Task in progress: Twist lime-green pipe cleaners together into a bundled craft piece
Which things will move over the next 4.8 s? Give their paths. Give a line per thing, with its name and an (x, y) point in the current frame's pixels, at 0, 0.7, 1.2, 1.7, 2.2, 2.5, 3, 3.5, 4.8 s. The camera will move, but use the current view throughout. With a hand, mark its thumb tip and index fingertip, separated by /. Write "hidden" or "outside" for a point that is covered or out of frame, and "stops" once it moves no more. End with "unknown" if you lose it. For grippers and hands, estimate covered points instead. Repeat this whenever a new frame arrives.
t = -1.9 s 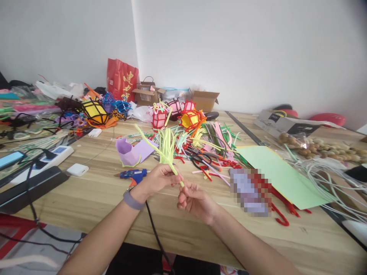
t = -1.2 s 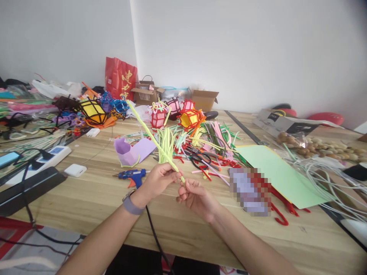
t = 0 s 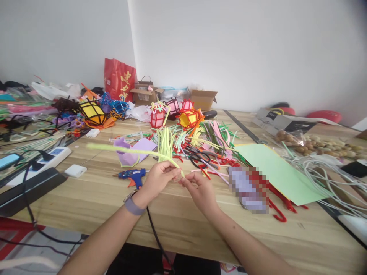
twisted lime-green pipe cleaner pair: (143, 152) (169, 148) (166, 157) (135, 171) (152, 139) (190, 147) (189, 153) stops
left hand: (182, 170)/(180, 173) (183, 186)/(182, 187) (177, 176)/(176, 180) (167, 215)/(155, 229) (178, 169)/(180, 174) (170, 156)/(168, 159) (167, 155)/(163, 160) (164, 158)/(165, 161) (155, 145)/(156, 148)
right hand: (181, 178)/(183, 181) (176, 202)/(178, 203) (182, 195)/(180, 197) (180, 232)/(169, 240) (182, 192)/(183, 197) (194, 162)/(195, 168) (194, 168)/(193, 175) (178, 181)/(173, 171) (168, 161)/(165, 159)

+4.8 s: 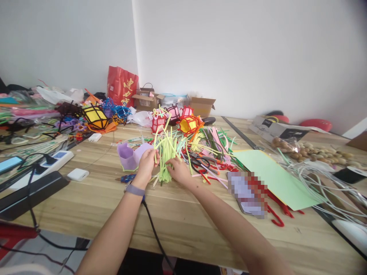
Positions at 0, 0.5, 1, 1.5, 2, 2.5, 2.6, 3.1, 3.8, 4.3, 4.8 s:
twisted lime-green pipe cleaner pair: (156, 139) (154, 140) (143, 133) (160, 134) (166, 138) (158, 138) (161, 138) (160, 144) (161, 147) (162, 138) (171, 139)
single lime-green pipe cleaner: hidden (169, 150) (180, 123) hidden hidden hidden hidden hidden hidden hidden hidden
left hand: (157, 150)/(159, 153) (160, 151)/(159, 154) (155, 146)/(154, 150) (176, 156)/(173, 158) (184, 163)/(181, 167) (185, 166)/(182, 166) (186, 167)/(183, 168) (187, 169)/(185, 172) (185, 167)/(182, 168) (187, 169)/(185, 165) (190, 171)/(188, 167)
right hand: (169, 166)/(166, 164) (171, 158)/(168, 157) (174, 141)/(173, 142) (175, 162)/(172, 167) (185, 168)/(184, 172) (186, 170)/(183, 173) (186, 171)/(184, 173) (186, 172)/(185, 170) (185, 177)/(182, 174) (184, 173)/(184, 176) (187, 173)/(186, 176)

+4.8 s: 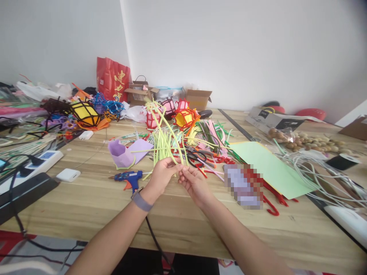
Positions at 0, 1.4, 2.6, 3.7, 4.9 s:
twisted lime-green pipe cleaner pair: (164, 134) (175, 136) (172, 146) (165, 137) (175, 136)
left hand: (185, 166)/(183, 162) (184, 163)/(180, 166) (183, 163)/(176, 169) (185, 164)/(181, 168) (185, 165)/(182, 167)

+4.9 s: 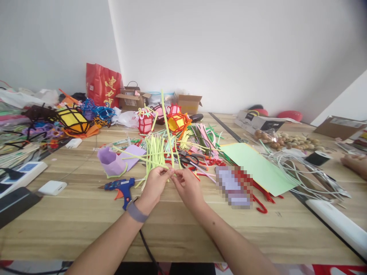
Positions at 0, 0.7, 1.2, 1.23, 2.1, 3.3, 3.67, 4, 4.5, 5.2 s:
twisted lime-green pipe cleaner pair: (166, 141) (164, 154) (163, 153) (164, 153) (162, 148) (165, 151) (162, 152) (161, 151) (164, 149) (162, 148)

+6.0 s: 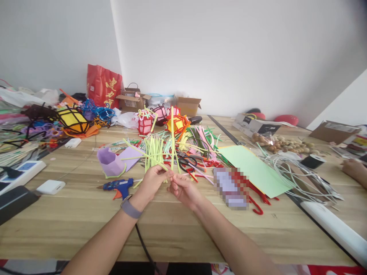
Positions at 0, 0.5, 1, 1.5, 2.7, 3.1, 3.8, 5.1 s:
twisted lime-green pipe cleaner pair: (165, 153) (164, 148) (157, 148) (159, 149) (160, 153) (158, 149) (159, 156) (163, 155)

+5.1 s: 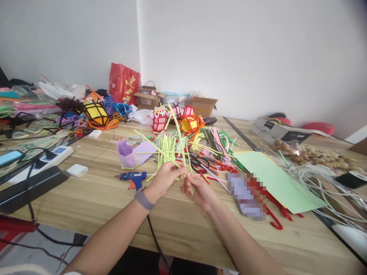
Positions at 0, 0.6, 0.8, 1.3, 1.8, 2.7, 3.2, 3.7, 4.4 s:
twisted lime-green pipe cleaner pair: (178, 153) (178, 154) (178, 151) (179, 157) (178, 155) (178, 154) (184, 157) (186, 153) (228, 165)
left hand: (188, 169)/(186, 170) (189, 169)/(186, 170) (187, 166)/(184, 168) (189, 168)/(186, 170) (189, 170)/(187, 171) (188, 167)/(185, 170) (190, 171)/(188, 173) (190, 170)/(188, 175) (187, 177)/(188, 186)

